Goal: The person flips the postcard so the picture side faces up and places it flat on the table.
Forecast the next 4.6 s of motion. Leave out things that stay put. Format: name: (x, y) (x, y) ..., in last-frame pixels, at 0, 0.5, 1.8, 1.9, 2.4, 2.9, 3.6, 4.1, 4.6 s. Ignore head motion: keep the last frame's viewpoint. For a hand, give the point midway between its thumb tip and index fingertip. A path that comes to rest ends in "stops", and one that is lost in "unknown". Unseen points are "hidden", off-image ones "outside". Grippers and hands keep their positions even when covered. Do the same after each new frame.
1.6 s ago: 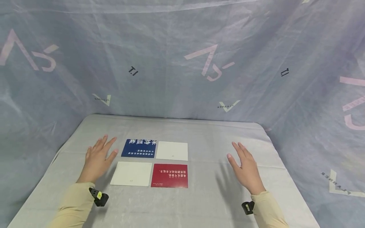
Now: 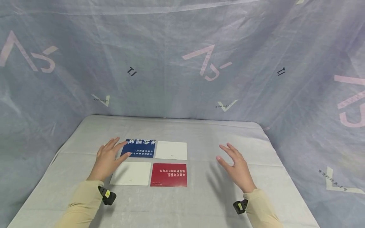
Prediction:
left hand: (128, 148) (131, 149) (139, 151) (140, 151) (143, 154) (145, 158) (148, 162) (149, 164) (152, 166)
right hand: (220, 152) (216, 152) (210, 153) (209, 154) (207, 156) (204, 159) (199, 162) (195, 164) (192, 165)

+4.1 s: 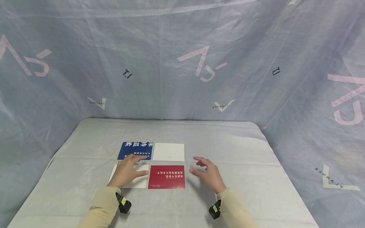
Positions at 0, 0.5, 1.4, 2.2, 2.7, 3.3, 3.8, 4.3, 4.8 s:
left hand: (147, 166) (149, 168) (153, 170) (154, 173) stops
right hand: (192, 165) (190, 166) (186, 169) (183, 171) (181, 173) (180, 175) (180, 175) (180, 174) (182, 177)

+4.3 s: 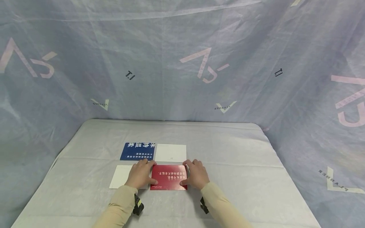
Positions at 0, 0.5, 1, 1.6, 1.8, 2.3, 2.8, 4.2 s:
red postcard with white back: (169, 177) (169, 177) (169, 177) (170, 175) (171, 173) (174, 169) (176, 166) (183, 160)
left hand: (157, 175) (156, 175) (155, 178) (154, 181) (155, 178) (158, 174) (161, 170) (166, 164)
right hand: (182, 175) (184, 178) (185, 180) (186, 182) (187, 180) (190, 177) (192, 173) (199, 165)

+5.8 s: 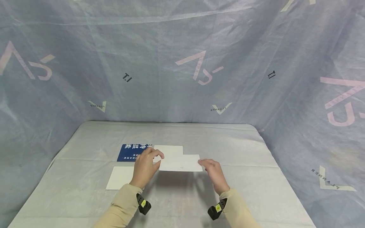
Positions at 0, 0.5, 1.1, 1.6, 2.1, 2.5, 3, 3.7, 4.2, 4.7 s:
red postcard with white back: (180, 163) (181, 162) (182, 162) (184, 163) (187, 163) (190, 165) (193, 166) (197, 168) (198, 168) (201, 170)
left hand: (162, 161) (161, 160) (166, 161) (168, 162) (171, 166) (174, 166) (177, 168) (181, 171) (182, 172) (185, 173)
right hand: (199, 163) (199, 163) (200, 162) (200, 164) (202, 165) (205, 166) (209, 167) (212, 168) (215, 168) (217, 169)

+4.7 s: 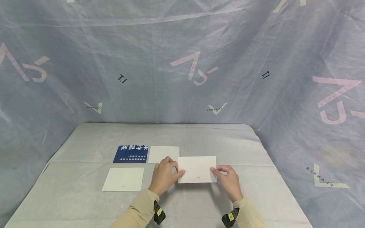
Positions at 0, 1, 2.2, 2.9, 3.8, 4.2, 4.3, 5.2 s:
red postcard with white back: (197, 170) (203, 171) (210, 175) (213, 176) (217, 179) (219, 180) (219, 180) (222, 181)
left hand: (181, 174) (187, 176) (193, 179) (196, 181) (201, 184) (202, 185) (202, 185) (206, 185)
right hand: (213, 169) (219, 171) (225, 175) (228, 176) (233, 179) (235, 180) (235, 180) (238, 183)

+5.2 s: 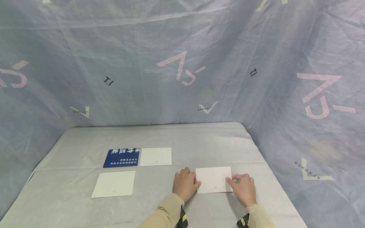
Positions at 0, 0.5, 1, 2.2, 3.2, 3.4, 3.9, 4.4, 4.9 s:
left hand: (198, 185) (201, 186) (201, 187) (207, 190) (205, 186) (204, 182) (199, 177) (190, 175) (179, 175)
right hand: (230, 181) (233, 180) (235, 180) (237, 183) (236, 181) (235, 179) (229, 173) (219, 172) (208, 171)

